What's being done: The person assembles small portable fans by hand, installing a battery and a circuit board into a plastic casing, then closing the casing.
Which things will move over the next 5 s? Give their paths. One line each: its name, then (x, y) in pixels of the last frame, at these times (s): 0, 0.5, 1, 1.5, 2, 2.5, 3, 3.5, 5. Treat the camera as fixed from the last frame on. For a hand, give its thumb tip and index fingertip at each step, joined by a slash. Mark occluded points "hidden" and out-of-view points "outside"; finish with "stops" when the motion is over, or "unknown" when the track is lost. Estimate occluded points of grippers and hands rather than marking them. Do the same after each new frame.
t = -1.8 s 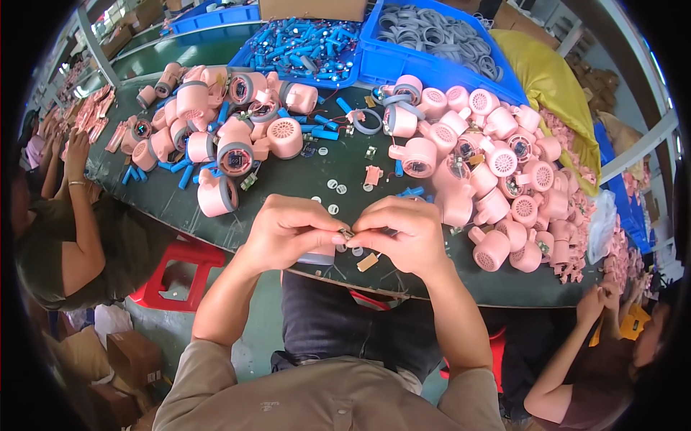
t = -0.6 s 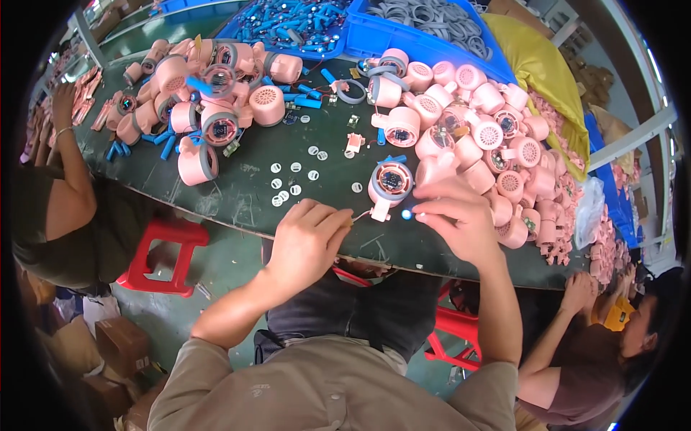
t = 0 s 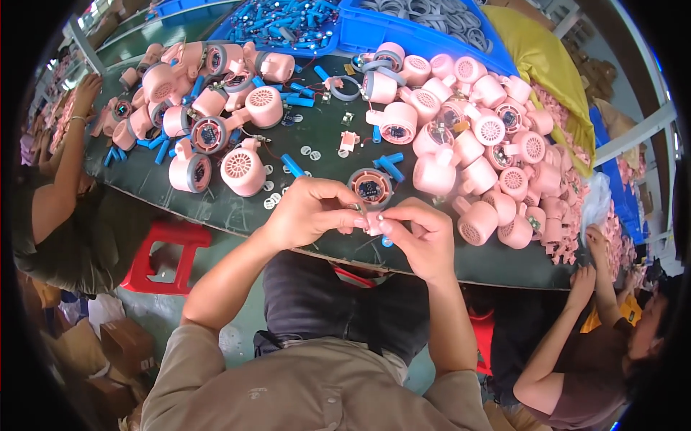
pink fan casing with grey rim: (370, 191) (370, 191) (370, 191) (370, 191) (370, 191) (214, 45) hidden hidden hidden
blue battery: (387, 240) (396, 239) (405, 237) (394, 241) hidden hidden hidden hidden hidden
small circuit board: (360, 210) (368, 215) (368, 224) (362, 258) (367, 247) hidden hidden hidden hidden
pink fan casing: (397, 123) (397, 123) (397, 123) (397, 123) (397, 123) (397, 123) (392, 120) (390, 140) (372, 245)
grey plastic ring: (389, 74) (389, 74) (389, 74) (389, 74) (389, 74) (391, 75) (475, 228) (474, 233) (373, 262)
left hand: (363, 219)/(362, 213) (362, 221)/(370, 208) (361, 230)/(364, 220) (359, 260)/(362, 252) (358, 250)/(362, 239) (230, 36)/(228, 26) (397, 128)/(400, 102) (406, 150)/(381, 107) (343, 221)/(377, 218)
right hand: (381, 226)/(380, 215) (377, 226)/(382, 217) (374, 232)/(384, 226) (370, 263)/(377, 252) (368, 255)/(377, 242) (391, 77)/(400, 76) (481, 222)/(471, 193) (502, 238)/(467, 200) (369, 272)/(379, 250)

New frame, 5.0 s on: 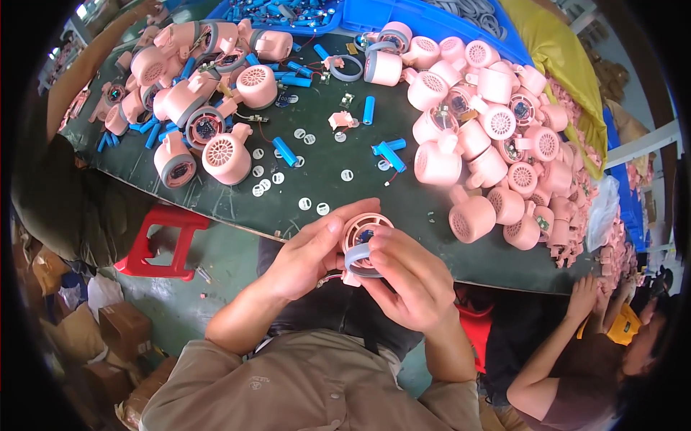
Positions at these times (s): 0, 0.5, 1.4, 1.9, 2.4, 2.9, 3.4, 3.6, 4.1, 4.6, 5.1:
pink fan casing: (365, 239) (370, 254) (330, 137) (320, 133) stops
grey plastic ring: (364, 260) (368, 252) (335, 137) (320, 128) stops
pink fan casing: (437, 163) (437, 163) (437, 163) (446, 166) (422, 260) (404, 249) (384, 245) (384, 247) (388, 260) (389, 273) (385, 277)
grey plastic ring: hidden hidden hidden (547, 204) (432, 215) (441, 201) (452, 220) (455, 240) (389, 282) (389, 290) (387, 291)
left hand: (332, 213)/(373, 208) (368, 264)/(378, 216) (328, 108)/(322, 87) (436, 185)/(457, 142) (405, 269)/(406, 240) (392, 278)/(387, 221) (381, 278)/(376, 211) (378, 276)/(381, 212) (380, 306)/(395, 220) (381, 321)/(398, 234) (370, 319)/(402, 239)
right hand: (360, 270)/(370, 248) (361, 283)/(381, 216) outside/(428, 2) (583, 216)/(561, 161) (467, 235)/(447, 202) (481, 208)/(435, 174) (490, 225)/(478, 190) (459, 268)/(479, 203) (390, 301)/(379, 285) (385, 313)/(377, 311) (389, 310)/(378, 303)

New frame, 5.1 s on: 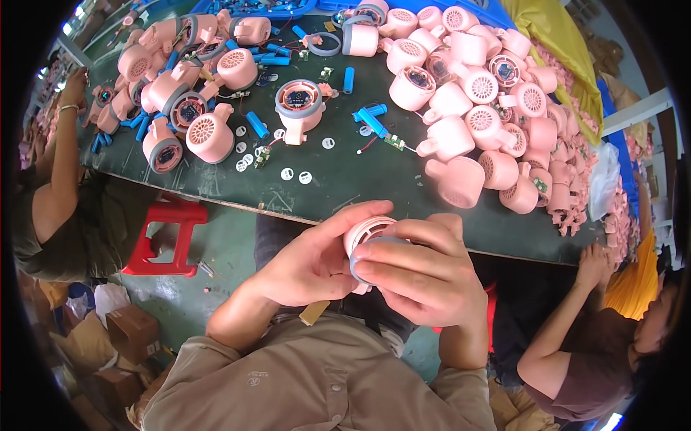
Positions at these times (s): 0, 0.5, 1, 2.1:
pink fan casing: (370, 242) (381, 242) (348, 176) (274, 129)
grey plastic ring: (373, 256) (393, 260) (352, 181) (290, 134)
left hand: (358, 290)/(387, 202) (383, 279)/(401, 228) (353, 201)/(359, 145) (311, 166)/(307, 133)
right hand: (378, 279)/(361, 268) (419, 261)/(399, 190) (370, 88)/(360, 122) (374, 52)/(372, 39)

